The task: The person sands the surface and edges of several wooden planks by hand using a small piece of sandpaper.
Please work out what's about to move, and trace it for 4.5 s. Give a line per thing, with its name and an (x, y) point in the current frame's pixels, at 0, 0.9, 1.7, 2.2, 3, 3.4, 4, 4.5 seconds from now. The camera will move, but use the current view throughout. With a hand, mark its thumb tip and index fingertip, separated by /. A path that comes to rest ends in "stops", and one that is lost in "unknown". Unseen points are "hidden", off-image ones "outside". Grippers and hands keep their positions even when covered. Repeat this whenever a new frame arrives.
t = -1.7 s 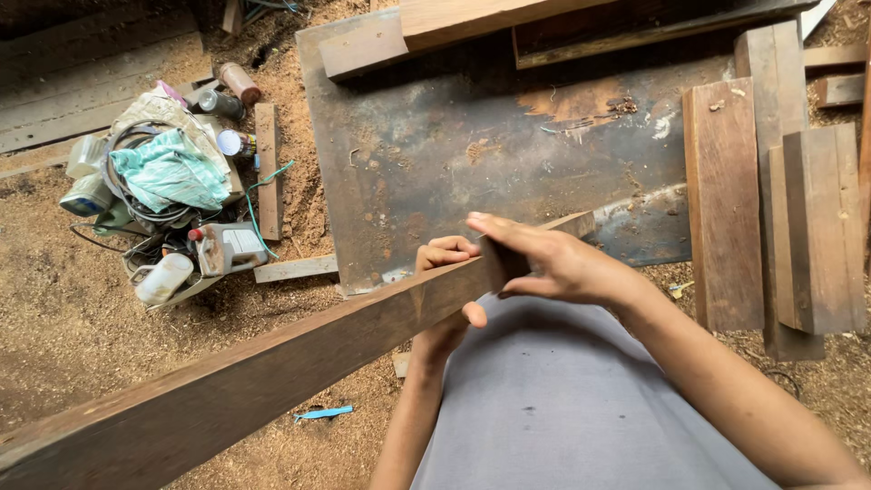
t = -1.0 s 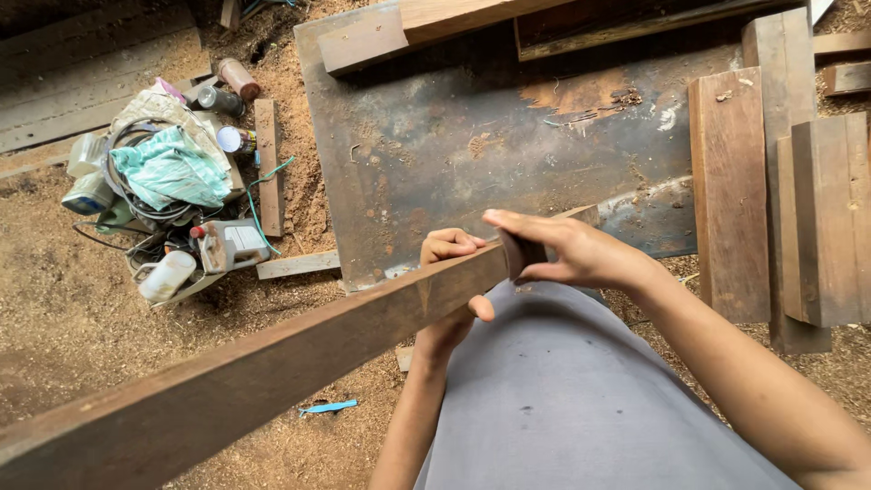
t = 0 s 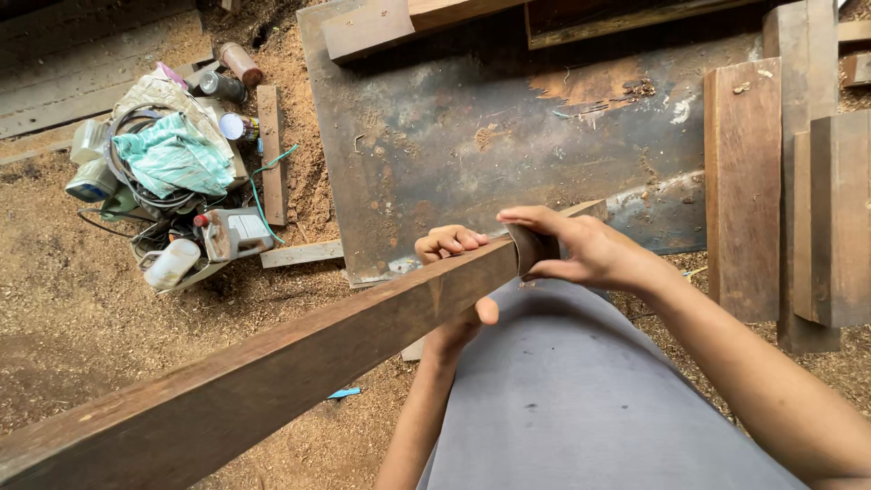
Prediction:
small dark piece of sandpaper: (532, 249) (528, 250) (546, 241) (549, 234) (514, 253) (510, 258) (480, 291) (534, 241)
left hand: (492, 323)/(458, 250) (488, 289)/(467, 246) (484, 322)/(452, 256) (486, 315)/(451, 255) (495, 316)/(449, 250) (490, 306)/(448, 248) (500, 301)/(459, 251) (385, 295)/(438, 232)
right hand: (529, 278)/(499, 210) (520, 277)/(496, 221) (542, 259)/(522, 216) (544, 254)/(525, 211) (523, 274)/(499, 224) (517, 277)/(489, 223) (481, 317)/(446, 243) (531, 265)/(506, 209)

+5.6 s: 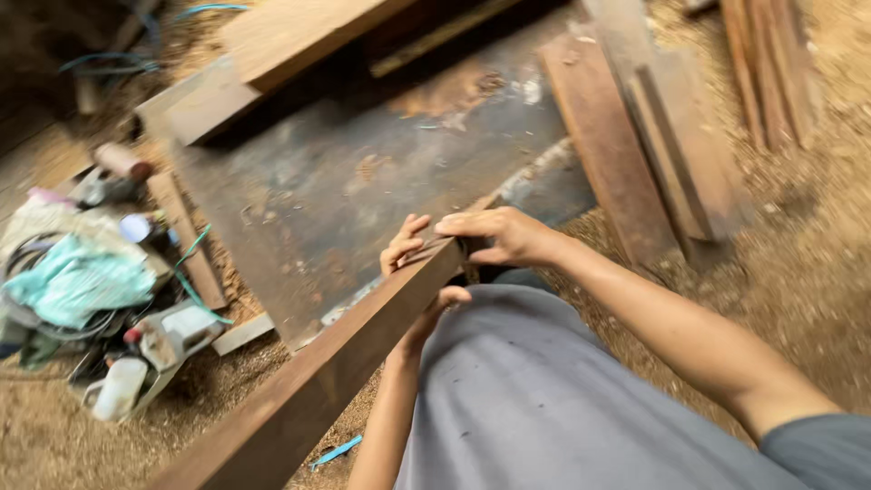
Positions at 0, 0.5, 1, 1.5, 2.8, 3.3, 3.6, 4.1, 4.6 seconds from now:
long brown wooden plank: (357, 344) (304, 344) (335, 376) (339, 375) (306, 366) (328, 381) (328, 387) (318, 383) (365, 367)
small dark piece of sandpaper: (467, 250) (461, 242) (467, 238) (474, 237) (453, 222) (454, 214) (451, 216) (457, 224) (474, 207)
left hand: (471, 300)/(419, 235) (460, 272)/(416, 237) (467, 277)/(422, 255) (467, 279)/(429, 254) (446, 270)/(404, 247) (456, 286)/(412, 255) (455, 289)/(411, 259) (455, 281)/(409, 254) (484, 262)/(435, 235)
right hand: (477, 262)/(444, 227) (466, 262)/(437, 213) (478, 261)/(441, 213) (485, 259)/(446, 219) (457, 222)/(442, 216) (456, 212)/(440, 209) (458, 212)/(441, 213) (469, 223)/(456, 220) (486, 207)/(464, 204)

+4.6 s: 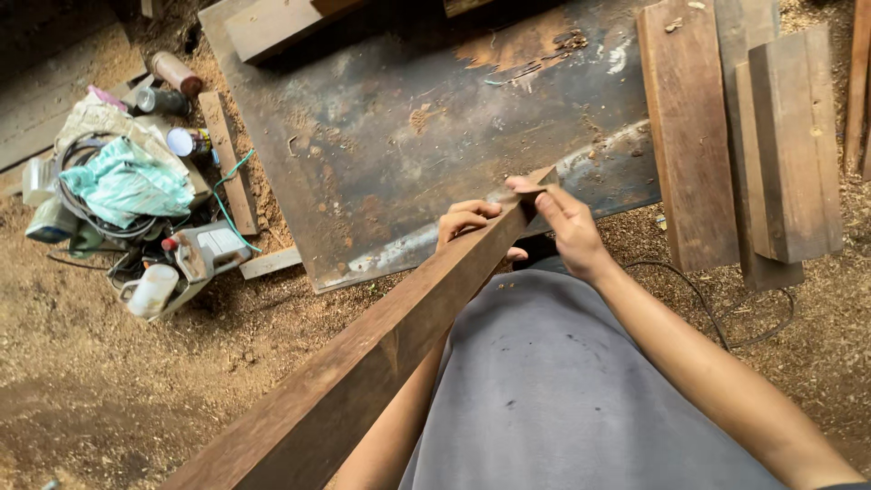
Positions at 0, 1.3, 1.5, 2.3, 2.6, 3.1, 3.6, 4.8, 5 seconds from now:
long brown wooden plank: (388, 340) (378, 352) (370, 351) (360, 326) (360, 330) (343, 340) (341, 344) (351, 345) (346, 334)
small dark piece of sandpaper: (528, 195) (532, 192) (511, 216) (506, 206) (508, 213) (515, 201) (497, 220) (526, 204) (530, 212)
left hand: (527, 256)/(482, 219) (523, 266)/(481, 230) (520, 264)/(478, 227) (505, 258)/(468, 224) (508, 253)/(464, 223) (494, 255)/(457, 229) (488, 260)/(451, 234) (502, 261)/(465, 233) (505, 262)/(469, 235)
right hand: (541, 197)/(517, 189) (543, 188)/(523, 185) (525, 215)/(506, 213) (513, 202)/(494, 196) (518, 212)/(499, 208) (521, 201)/(505, 188) (508, 224)/(490, 213) (535, 234)/(528, 211) (544, 237)/(532, 204)

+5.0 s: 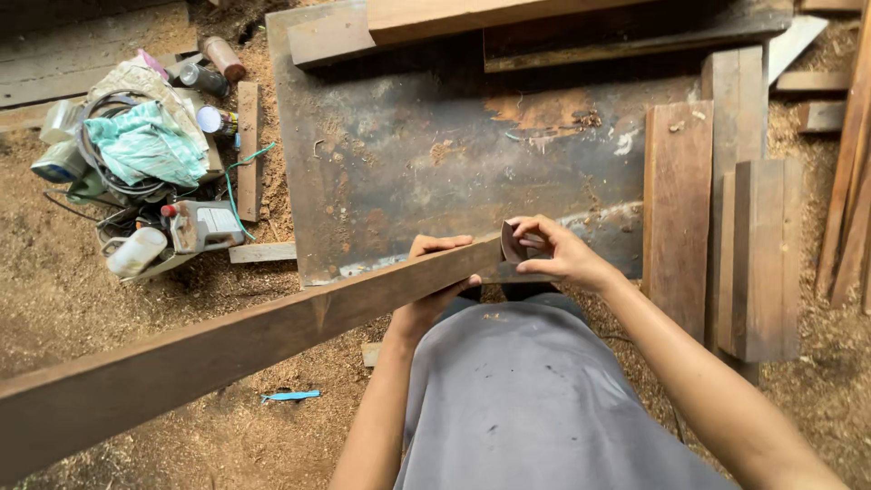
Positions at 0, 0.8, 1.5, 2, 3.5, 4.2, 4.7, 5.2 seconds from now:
long brown wooden plank: (321, 313) (434, 324) (443, 346) (430, 325) (408, 334) (422, 349) (398, 342) (378, 319)
small dark piece of sandpaper: (512, 244) (543, 230) (543, 255) (550, 248) (527, 225) (492, 244) (497, 243) (501, 230)
left hand: (480, 279)/(453, 248) (520, 279)/(502, 227) (549, 294)/(516, 229) (546, 282)/(521, 249) (516, 269)/(494, 239) (493, 282)/(472, 255) (489, 274)/(467, 245) (487, 260)/(465, 235)
right hand: (520, 269)/(515, 237) (543, 248)/(530, 205) (547, 266)/(533, 235) (554, 268)/(537, 221) (532, 237)/(516, 206) (499, 260)/(483, 225) (498, 260)/(483, 221) (506, 243)/(485, 209)

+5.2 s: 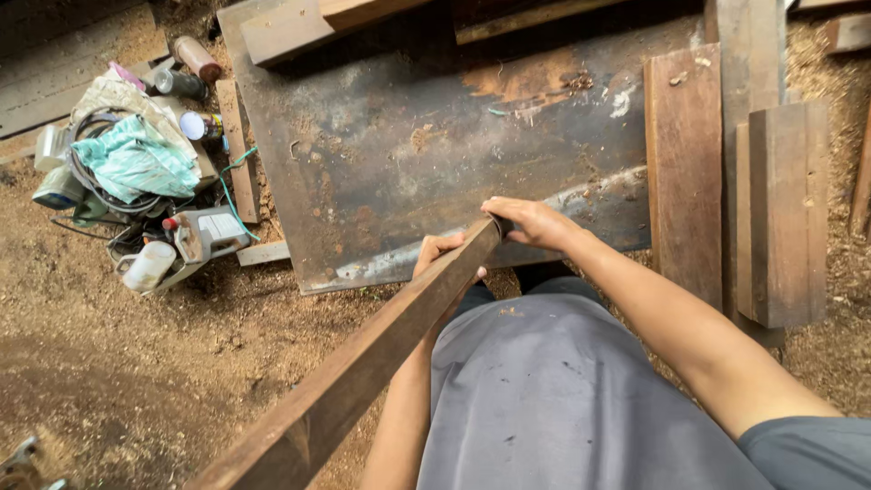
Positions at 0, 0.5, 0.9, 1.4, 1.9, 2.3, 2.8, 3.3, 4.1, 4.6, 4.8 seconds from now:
long brown wooden plank: (381, 347) (379, 356) (397, 365) (394, 382) (378, 358) (398, 359) (402, 360) (363, 372) (390, 383) (338, 345) (320, 319)
small dark piece of sandpaper: (501, 225) (491, 229) (494, 237) (483, 256) (474, 265) (488, 242) (487, 245) (482, 250) (487, 250) (492, 250) (484, 259)
left hand: (486, 269)/(460, 245) (485, 263)/(460, 239) (479, 258)/(458, 236) (473, 256)/(456, 240) (478, 255)/(462, 242) (479, 249)/(463, 234) (484, 246)/(468, 233) (466, 251)/(452, 241) (497, 293)/(454, 235) (489, 286)/(440, 249) (466, 281)/(438, 245)
right hand: (508, 237)/(481, 206) (498, 245)/(473, 207) (502, 247)/(472, 214) (496, 272)/(462, 232) (482, 286)/(447, 231) (497, 265)/(468, 217) (498, 260)/(466, 218) (492, 272)/(462, 221) (496, 274)/(472, 224) (495, 276)/(467, 221) (488, 279)/(465, 226)

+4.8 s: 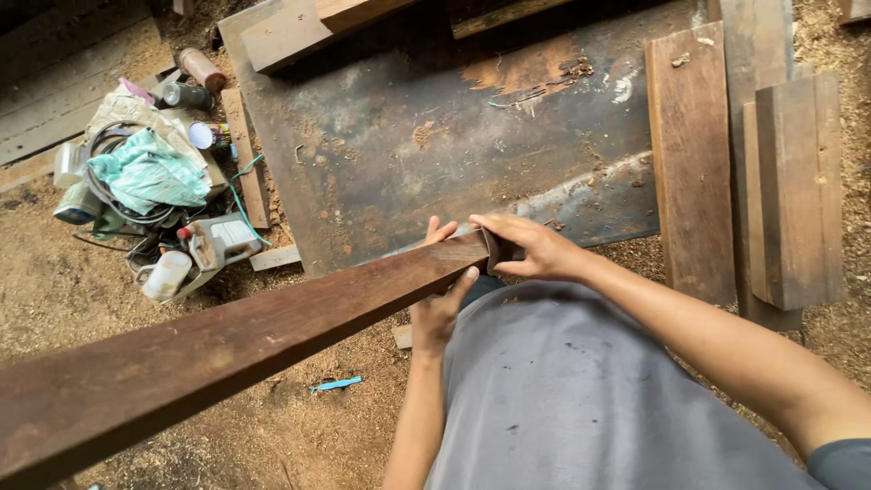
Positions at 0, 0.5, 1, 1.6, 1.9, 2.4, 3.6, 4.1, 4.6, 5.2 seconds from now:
long brown wooden plank: (333, 306) (392, 349) (353, 334) (336, 322) (372, 270) (413, 250) (424, 231) (434, 224) (427, 212) (425, 217)
small dark piece of sandpaper: (495, 249) (486, 245) (487, 248) (509, 252) (539, 267) (506, 240) (455, 227) (469, 214) (439, 203) (428, 210)
left hand: (478, 271)/(450, 234) (488, 283)/(458, 250) (481, 278)/(445, 242) (472, 280)/(445, 255) (468, 281)/(454, 249) (452, 248)/(458, 228) (437, 242)/(431, 210) (448, 228)/(445, 207) (434, 220)/(428, 200) (432, 225)/(422, 205)
right hand: (499, 269)/(477, 216) (500, 260)/(471, 220) (490, 273)/(465, 217) (502, 272)/(494, 227) (535, 281)/(532, 243) (508, 257)/(507, 225) (468, 252)/(448, 193) (473, 238)/(461, 193) (448, 217)/(446, 195) (434, 221)/(430, 196)

